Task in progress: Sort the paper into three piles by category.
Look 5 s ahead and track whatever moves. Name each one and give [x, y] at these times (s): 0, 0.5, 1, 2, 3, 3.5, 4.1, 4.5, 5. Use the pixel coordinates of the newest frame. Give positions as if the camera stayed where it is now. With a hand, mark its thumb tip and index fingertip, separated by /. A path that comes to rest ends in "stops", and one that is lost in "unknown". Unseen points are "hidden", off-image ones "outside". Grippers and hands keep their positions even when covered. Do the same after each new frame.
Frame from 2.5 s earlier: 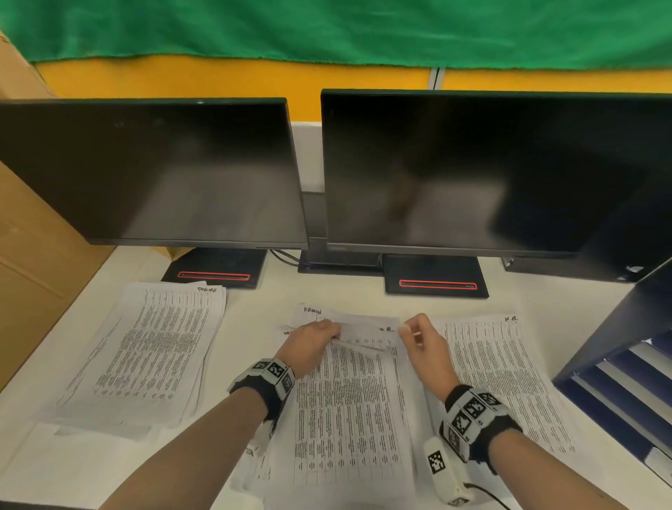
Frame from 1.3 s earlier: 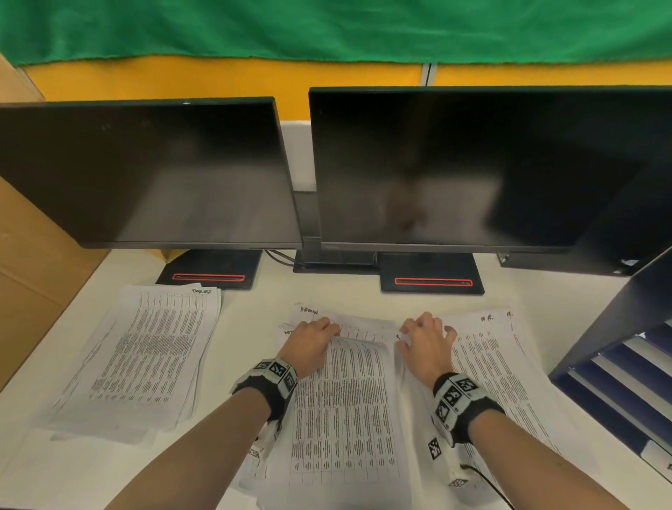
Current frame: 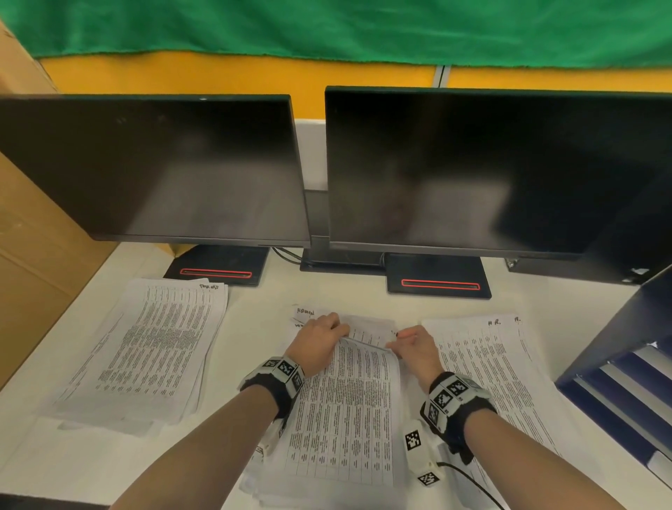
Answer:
printed sheet marked H.R.: hidden hidden hidden hidden [372, 335] [375, 336] [482, 389] [492, 390] [492, 393]
left hand: [335, 340]/[345, 335] [335, 337]/[344, 333] [338, 337]/[347, 331] [328, 344]/[332, 341] [321, 336]/[336, 331] [327, 337]/[336, 334] [320, 345]/[334, 337] [326, 345]/[332, 339] [322, 353]/[330, 344]
right hand: [387, 344]/[396, 338] [387, 337]/[395, 331] [384, 342]/[389, 345] [380, 343]/[394, 337] [392, 339]/[405, 346] [393, 330]/[402, 328] [521, 337]/[533, 332] [413, 334]/[412, 328] [389, 352]/[394, 366]

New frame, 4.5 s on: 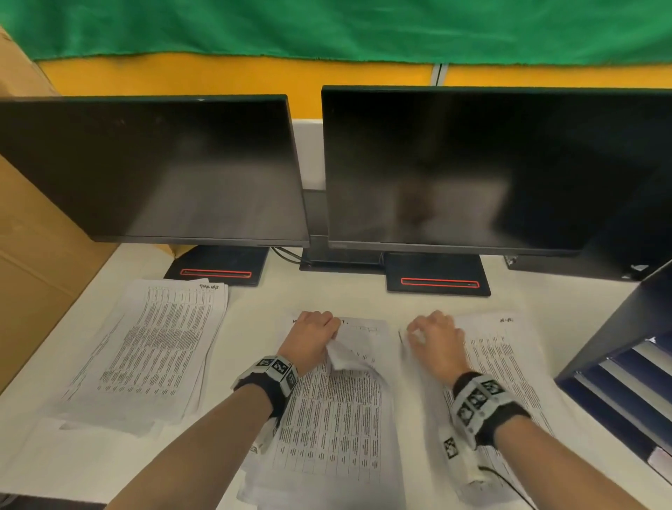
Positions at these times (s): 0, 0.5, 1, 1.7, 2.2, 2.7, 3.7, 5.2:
printed sheet marked H.R.: hidden hidden hidden hidden hidden [372, 346] [373, 342] [492, 387]
left hand: [326, 343]/[332, 338] [322, 351]/[330, 343] [325, 343]/[330, 337] [320, 335]/[325, 337] [319, 354]/[325, 347] [315, 356]/[322, 347] [321, 342]/[321, 337] [319, 344]/[321, 337]
right hand: [412, 332]/[411, 326] [388, 350]/[394, 364] [394, 349]/[394, 354] [378, 330]/[379, 312] [359, 353]/[373, 365] [383, 352]/[389, 345] [385, 350]/[387, 350] [385, 348]/[381, 354]

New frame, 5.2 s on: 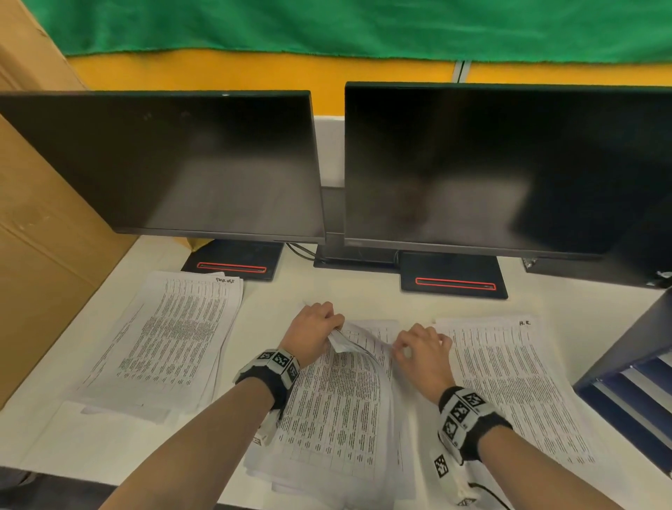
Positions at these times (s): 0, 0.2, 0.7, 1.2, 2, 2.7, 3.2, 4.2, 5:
stack of printed sheets, I.T. pages among them: [336, 405] [336, 404] [348, 399] [359, 397] [363, 390] [372, 394] [371, 395] [354, 402] [352, 405]
stack of printed sheets marked Task List: [166, 338] [166, 338] [166, 338] [166, 338] [130, 344] [109, 345] stops
printed sheet marked Admin: hidden hidden [351, 391] [362, 387] [366, 382] [373, 383] [373, 383] [250, 372] [232, 368]
left hand: [333, 341]/[334, 334] [332, 342]/[334, 333] [346, 316]/[352, 316] [328, 315]/[331, 294] [203, 370]/[201, 346] [339, 334]/[309, 327] [336, 350]/[304, 335] [203, 339]/[194, 328] [320, 315]/[331, 312]
right hand: [399, 347]/[394, 353] [398, 358]/[391, 358] [401, 323]/[394, 334] [398, 353]/[404, 343] [410, 352]/[414, 333] [413, 353]/[416, 335] [406, 351]/[418, 337] [415, 337]/[418, 318] [420, 332]/[401, 314]

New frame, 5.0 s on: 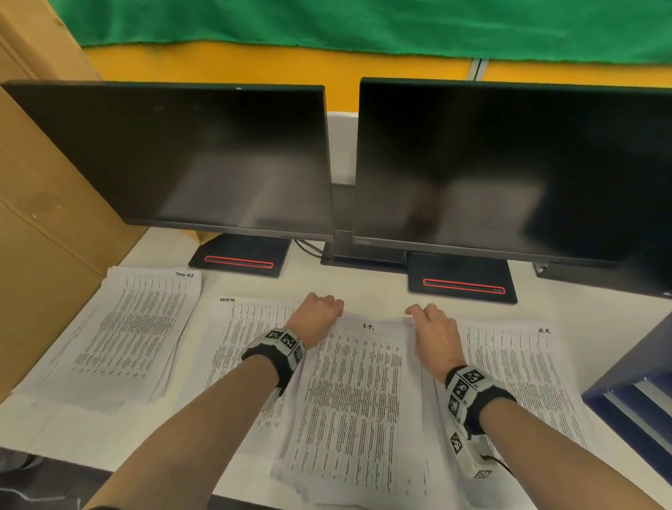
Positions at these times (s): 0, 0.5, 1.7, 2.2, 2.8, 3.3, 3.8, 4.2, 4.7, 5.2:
stack of printed sheets, I.T. pages among them: [355, 405] [359, 411] [372, 416] stops
printed sheet marked Admin: hidden hidden [298, 348] [242, 358] [225, 357] [225, 357] [225, 357] [225, 357] hidden hidden
printed sheet marked Admin: hidden hidden hidden [332, 324] hidden hidden [335, 326] [324, 366] [240, 359] [210, 367]
left hand: [326, 313]/[338, 311] [340, 314]/[340, 322] [261, 310]/[267, 307] [199, 314]/[189, 300] [345, 336]/[349, 323] [336, 316]/[344, 315] [344, 316]/[336, 309] [315, 309]/[318, 299] [188, 298]/[186, 296] [325, 329]/[330, 321]
right hand: [427, 334]/[407, 315] [396, 341]/[397, 345] [420, 349]/[403, 339] [415, 350]/[397, 340] [406, 346]/[395, 346] [400, 348]/[398, 354] [405, 342]/[399, 345] [419, 354]/[396, 332] [414, 358]/[393, 341] [406, 352]/[387, 340]

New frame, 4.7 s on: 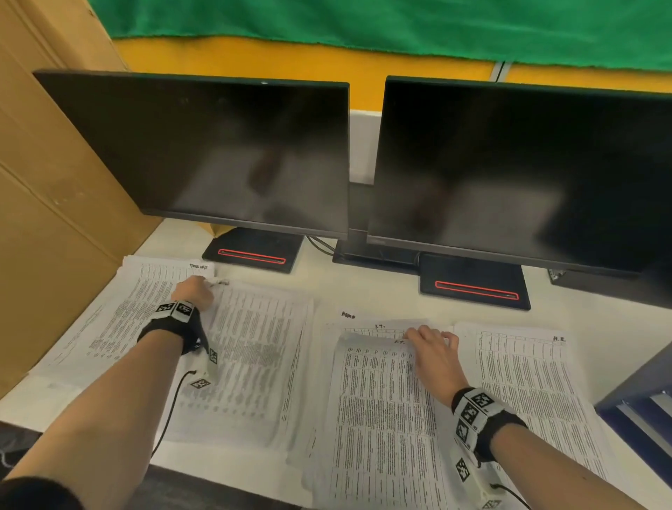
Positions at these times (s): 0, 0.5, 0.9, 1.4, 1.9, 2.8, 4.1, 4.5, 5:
printed sheet marked Admin: [250, 352] [223, 358] [223, 358] [223, 358] [223, 358] hidden hidden hidden hidden
printed sheet marked Admin: [346, 320] [349, 320] [348, 322] [348, 324] [357, 321] [231, 358] stops
printed sheet marked Admin: hidden hidden hidden hidden hidden hidden hidden [355, 340] [364, 325]
left hand: [201, 290]/[199, 288] [336, 327]/[340, 319] [353, 319]/[347, 321] [338, 311]/[341, 310] [330, 295]/[334, 286] [271, 281]/[266, 263] [356, 330]/[355, 331] [347, 334]/[345, 333] [338, 303]/[347, 290]
right hand: [424, 360]/[403, 341] [417, 354]/[398, 340] [412, 356]/[404, 347] [409, 354]/[402, 356] [420, 349]/[404, 345] [428, 360]/[396, 340] [407, 353]/[395, 346] [407, 371]/[399, 367] [419, 356]/[402, 348]

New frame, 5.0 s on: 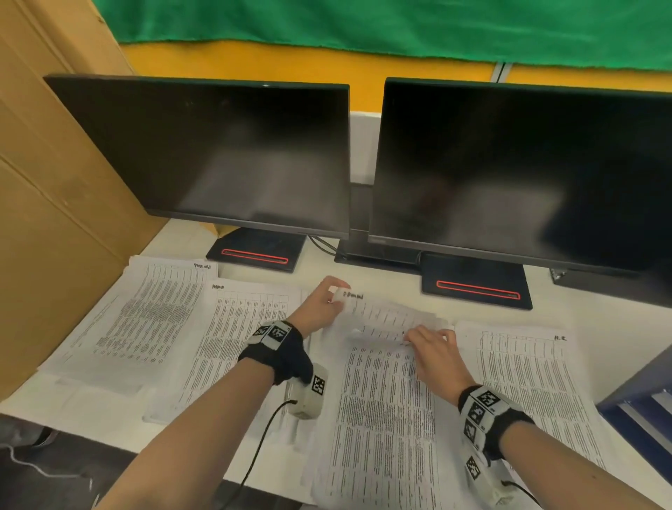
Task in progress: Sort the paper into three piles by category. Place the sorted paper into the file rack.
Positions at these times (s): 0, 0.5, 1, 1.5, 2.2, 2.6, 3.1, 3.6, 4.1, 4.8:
stack of printed sheets, I.T. pages among them: [384, 419] [386, 415] [384, 417] [384, 419] [381, 366] [389, 312] [388, 280] [382, 274] [390, 272] outside
printed sheet marked Admin: [362, 321] [281, 332] [238, 346] stops
left hand: [340, 302]/[349, 289] [248, 267]/[258, 259] [285, 279]/[291, 265] [357, 325]/[352, 330] [351, 309]/[346, 297] [347, 261]/[352, 251] [353, 256]/[343, 242] [330, 260]/[331, 249] [341, 288]/[346, 287] [536, 476]/[564, 453]
right hand: [419, 354]/[403, 347] [418, 351]/[401, 345] [427, 365]/[390, 339] [425, 368]/[405, 349] [425, 305]/[441, 275] [428, 284]/[430, 272] [424, 264]/[432, 257] [431, 271]/[426, 260] [423, 312]/[416, 291] outside

